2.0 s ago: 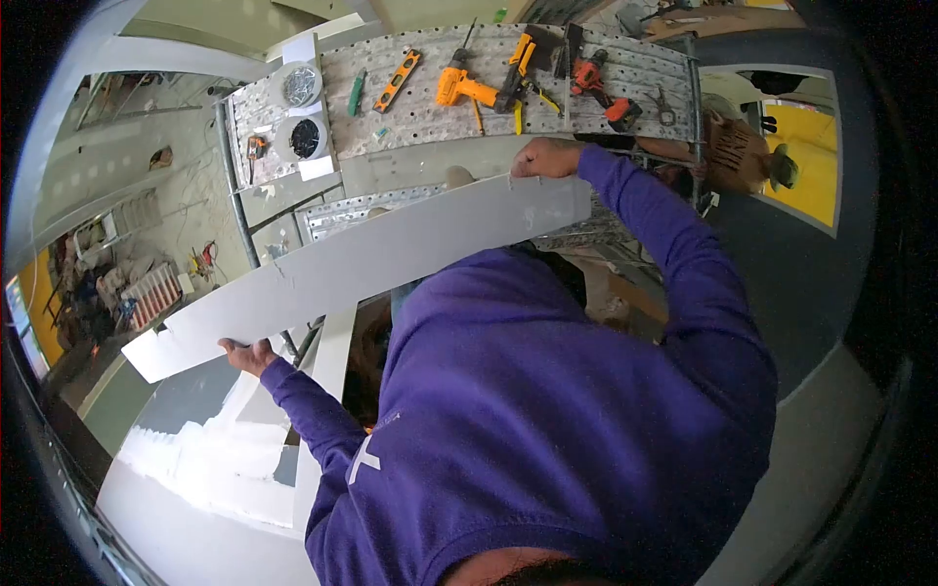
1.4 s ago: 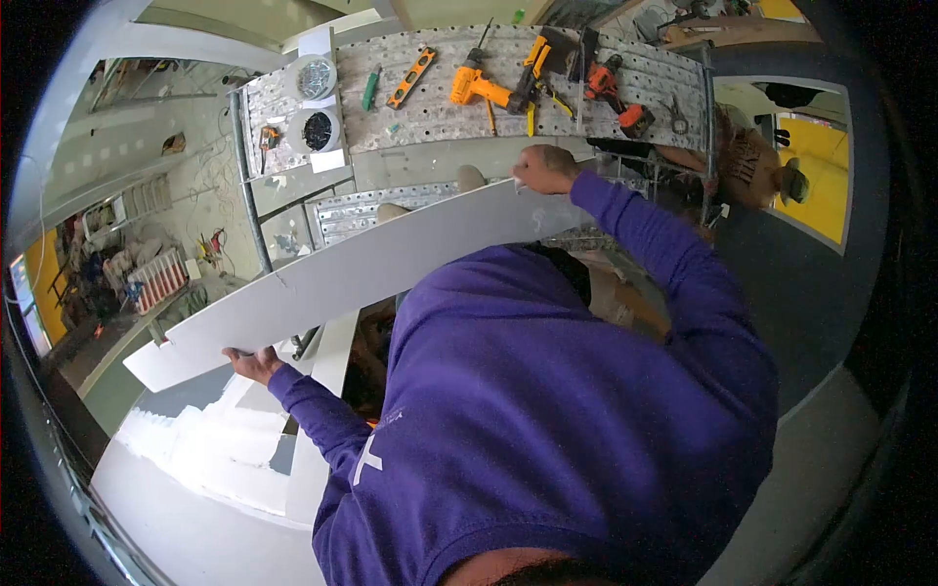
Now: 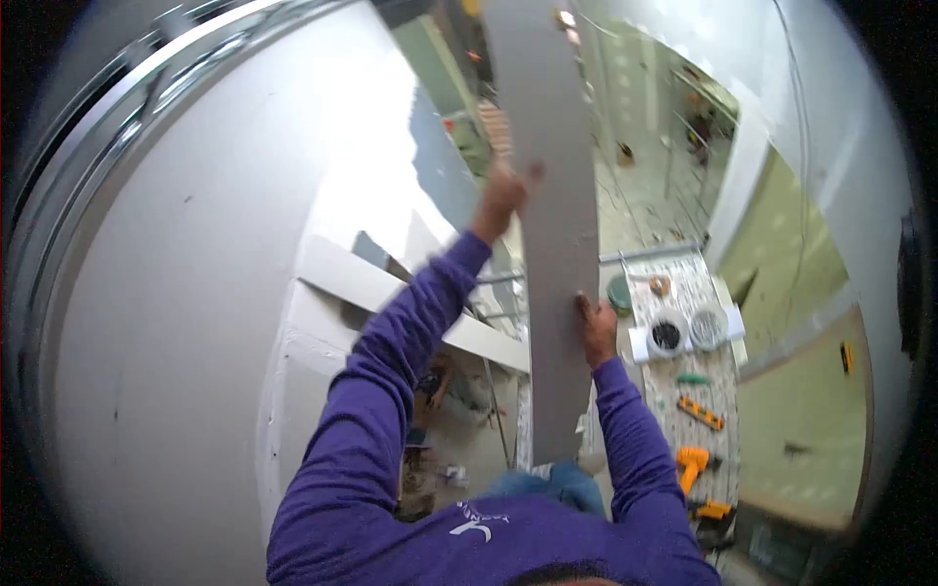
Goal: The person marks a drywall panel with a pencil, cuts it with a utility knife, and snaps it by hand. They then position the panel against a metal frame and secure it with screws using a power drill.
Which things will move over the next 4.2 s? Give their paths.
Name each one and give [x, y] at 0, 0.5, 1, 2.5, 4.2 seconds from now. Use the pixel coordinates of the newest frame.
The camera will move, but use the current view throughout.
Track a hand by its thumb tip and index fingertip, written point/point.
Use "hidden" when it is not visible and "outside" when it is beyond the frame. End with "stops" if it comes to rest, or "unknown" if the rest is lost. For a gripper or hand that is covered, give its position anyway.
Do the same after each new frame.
long white drywall strip: [560, 234] [405, 386] [302, 460] hidden hidden
left hand: [540, 168]/[529, 166] [373, 442]/[354, 439] [311, 530]/[294, 530] unknown
right hand: [580, 295]/[580, 305] [446, 368]/[476, 318] [406, 237]/[359, 180] unknown

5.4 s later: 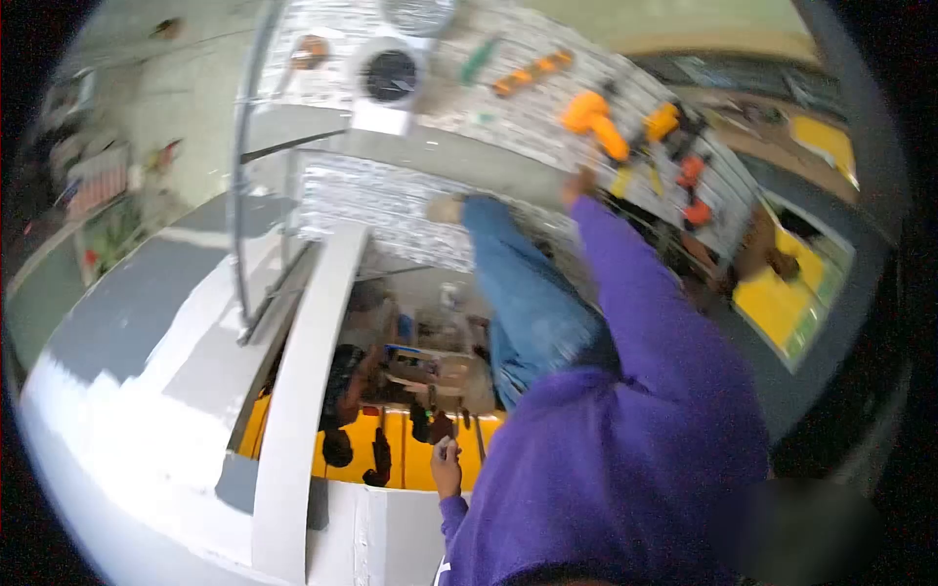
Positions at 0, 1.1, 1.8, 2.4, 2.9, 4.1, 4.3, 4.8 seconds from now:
yellow pencil: hidden [198, 550] outside hidden hidden hidden hidden hidden
right hand: [558, 184]/[563, 174] [227, 542]/[214, 539] outside outside unknown

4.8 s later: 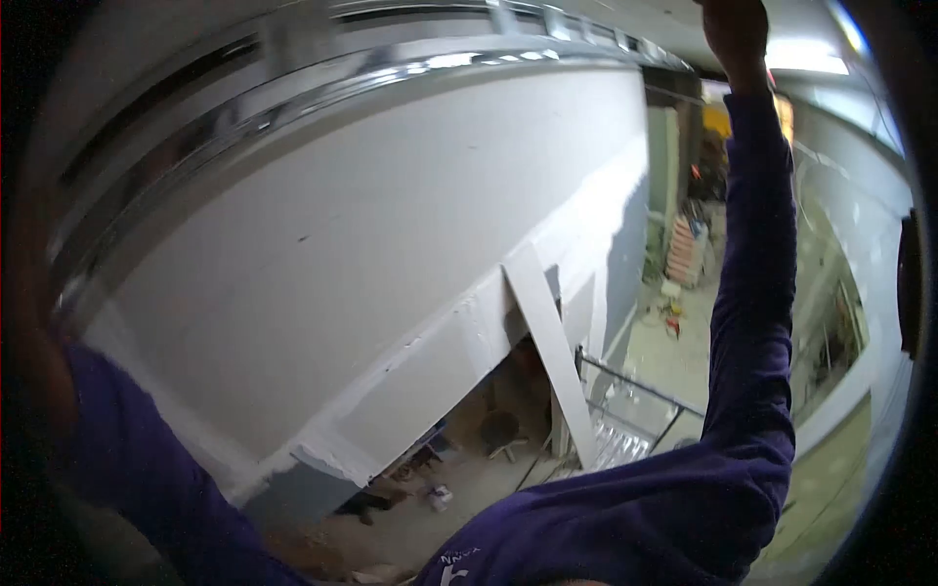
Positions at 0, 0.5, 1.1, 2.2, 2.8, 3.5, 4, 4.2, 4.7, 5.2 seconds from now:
long white drywall strip: [337, 22] [640, 307] [659, 454] [694, 526] [684, 557] [672, 575] [687, 550] stops
yellow pencil: hidden hidden [735, 459] [686, 548] [688, 576] outside stops
drywall jab saw: hidden hidden hidden hidden outside outside outside outside [705, 563] [710, 559]
right hand: outside [745, 250]/[747, 231] [727, 453]/[728, 464] [689, 551]/[688, 556] [687, 577]/outside outside outside outside [682, 562]/[694, 567] [694, 560]/[700, 564]

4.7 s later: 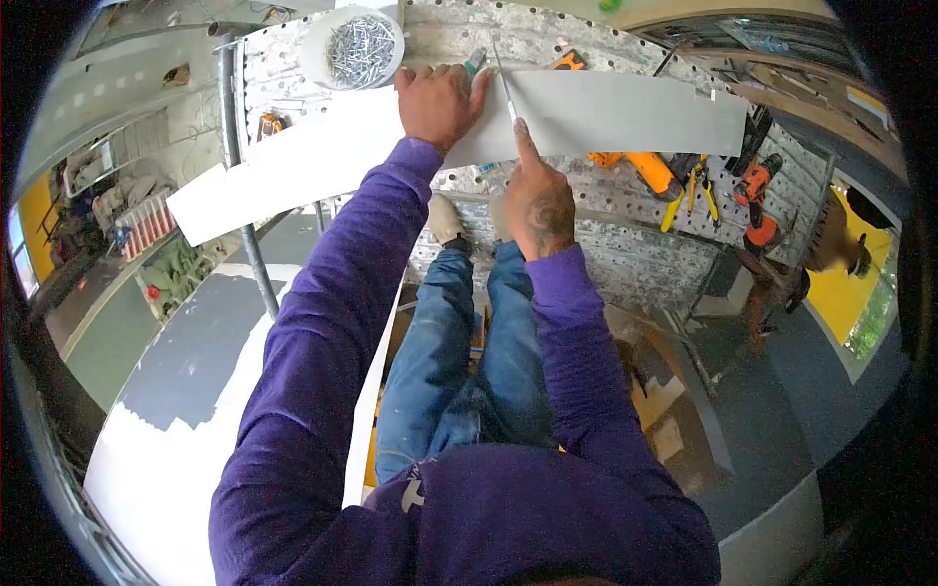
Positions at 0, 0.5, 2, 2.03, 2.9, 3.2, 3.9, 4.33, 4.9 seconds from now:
long white drywall strip: [481, 129] [483, 129] [497, 121] [497, 122] [539, 114] [490, 129] [451, 134] [464, 136] [463, 136]
drywall jab saw: [509, 98] [496, 92] [520, 118] [526, 131] [731, 176] [725, 196] stops
green utility knife: [475, 62] [475, 62] [475, 62] [475, 62] [475, 62] [475, 62] [479, 66] [510, 92] [498, 95]
left hand: [484, 74]/[460, 81] [485, 74]/[460, 84] [491, 75]/[472, 81] [491, 76]/[473, 81] [462, 81]/[435, 84] [477, 93]/[449, 99] [393, 119]/[391, 95] [436, 88]/[412, 103] [436, 86]/[413, 104]
right hand: [520, 170]/[523, 123] [509, 149]/[513, 109] [539, 185]/[540, 144] [551, 205]/[550, 160] [712, 206]/[722, 199] [758, 154]/[763, 141] [465, 43]/[474, 32] [507, 101]/[500, 86] [513, 102]/[501, 92]

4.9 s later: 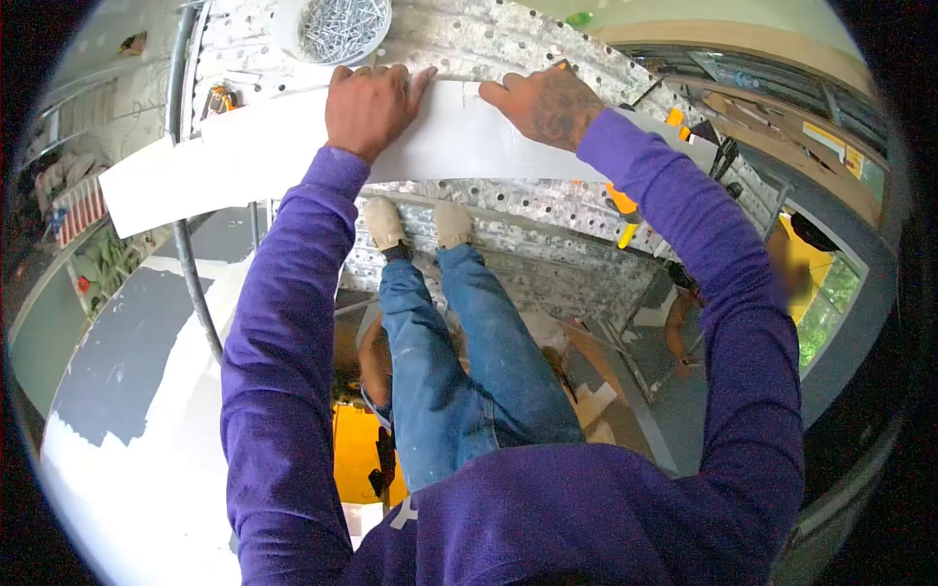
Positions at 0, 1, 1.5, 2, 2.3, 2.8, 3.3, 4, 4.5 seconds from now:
long white drywall strip: [447, 135] [458, 155] [433, 313] [429, 518] [443, 549] [507, 549] [490, 532] [370, 484] [502, 553]
green utility knife: [485, 95] [555, 76] [505, 71] stops
left hand: [429, 74]/[395, 91] [421, 101]/[384, 118] [319, 236]/[285, 258] [328, 493]/[299, 499] [408, 556]/[369, 562] [515, 565]/[479, 580] [516, 545]/[475, 553] [326, 491]/[267, 463] [531, 577]/[468, 580]
right hand: [511, 105]/[497, 92] [557, 97]/[557, 73] [416, 281]/[441, 240] [396, 525]/[417, 488] [426, 549]/[436, 514] [519, 536]/[502, 507] [504, 498]/[486, 472] [513, 365]/[508, 359] [548, 544]/[586, 524]

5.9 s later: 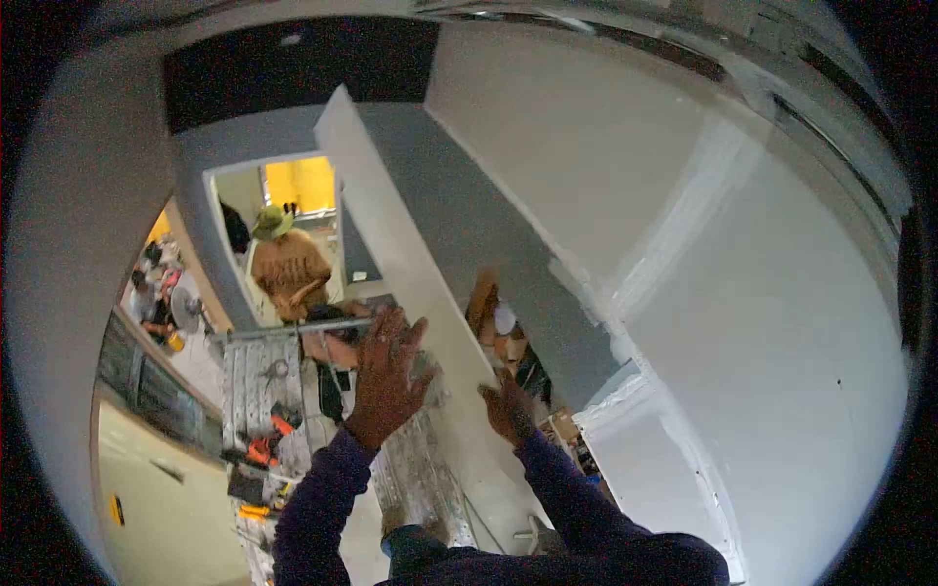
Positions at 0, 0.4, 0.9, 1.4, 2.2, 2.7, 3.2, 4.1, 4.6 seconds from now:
long white drywall strip: [447, 352] [564, 373] hidden hidden hidden hidden hidden hidden hidden
left hand: [436, 369]/[419, 318] [521, 317]/[566, 255] unknown
right hand: [477, 392]/[494, 373] [617, 510]/[633, 490] unknown

